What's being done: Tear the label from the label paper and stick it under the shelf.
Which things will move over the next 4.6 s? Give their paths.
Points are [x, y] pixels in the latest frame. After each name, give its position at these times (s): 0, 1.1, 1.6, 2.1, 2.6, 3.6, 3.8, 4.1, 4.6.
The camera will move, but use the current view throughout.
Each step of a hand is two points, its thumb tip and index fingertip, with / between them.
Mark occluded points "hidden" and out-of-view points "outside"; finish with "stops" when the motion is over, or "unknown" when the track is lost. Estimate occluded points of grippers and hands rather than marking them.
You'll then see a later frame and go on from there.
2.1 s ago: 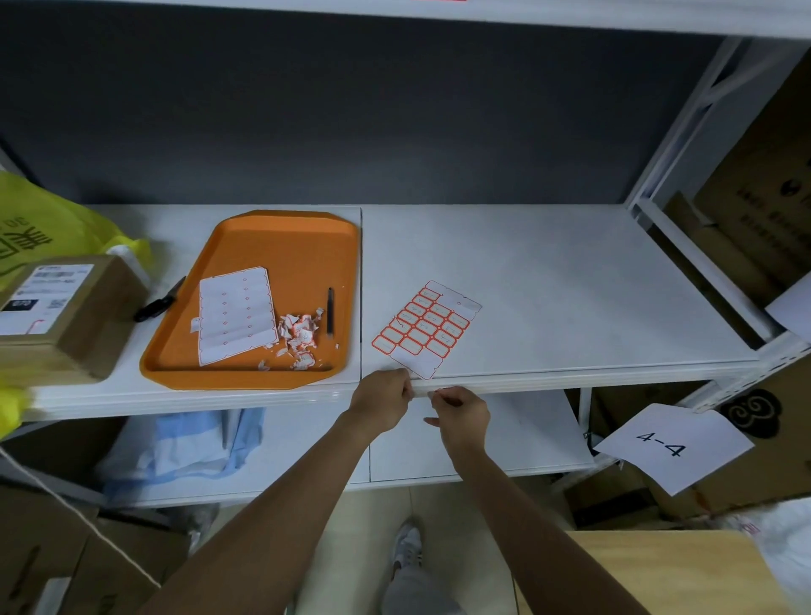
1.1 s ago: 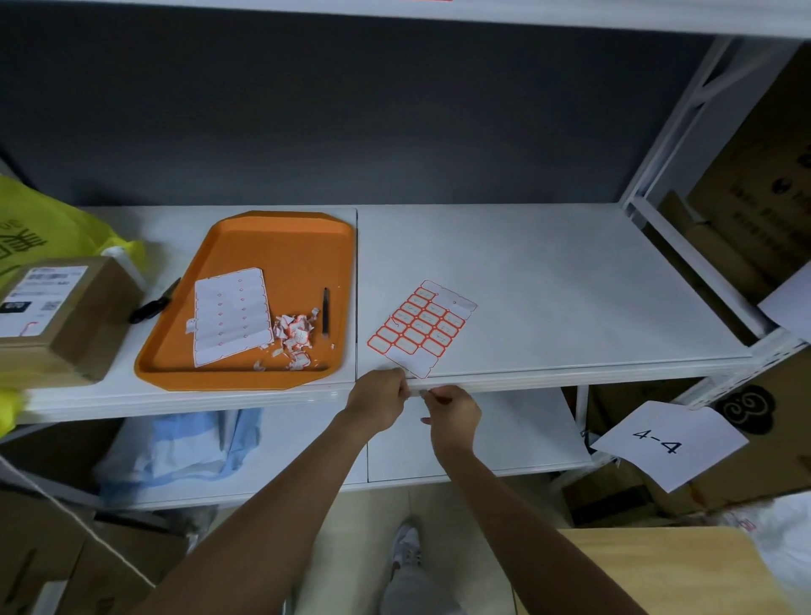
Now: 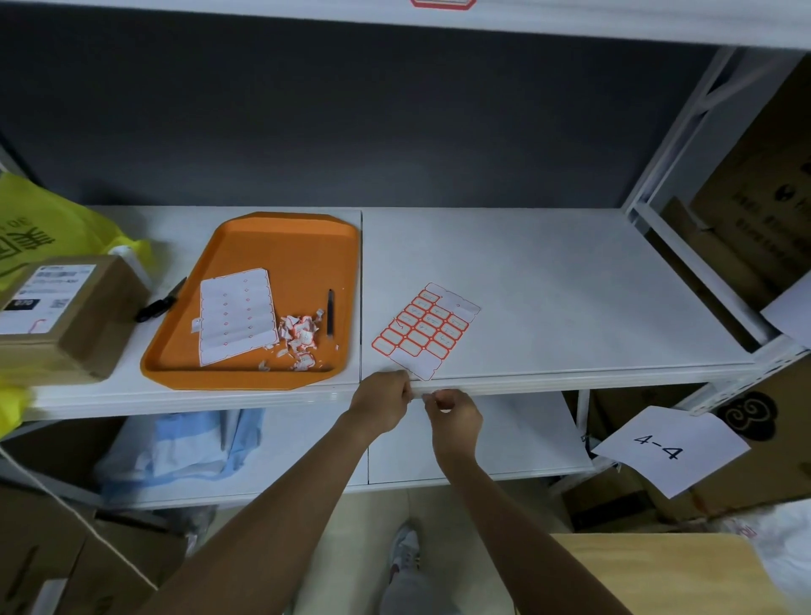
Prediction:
left hand: [411, 388]/[408, 388] [411, 390]/[408, 387] [411, 390]/[408, 386] [410, 389]/[407, 388] [411, 391]/[407, 389] [411, 390]/[408, 388] [411, 391]/[409, 389] [409, 390]/[407, 388] [423, 400]/[420, 405]

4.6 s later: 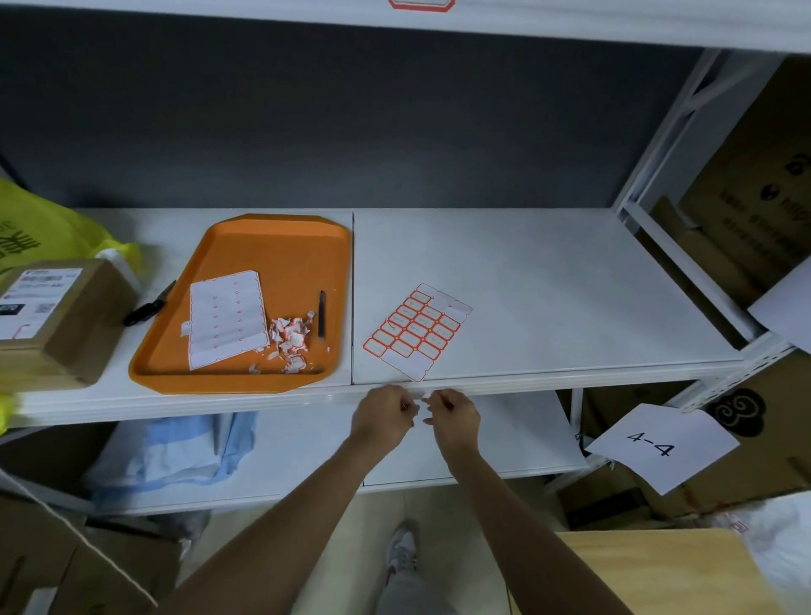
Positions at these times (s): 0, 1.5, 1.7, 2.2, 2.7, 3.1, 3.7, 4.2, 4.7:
left hand: [414, 401]/[412, 406] [427, 393]/[421, 401] [427, 395]/[422, 400] [427, 395]/[425, 395] stops

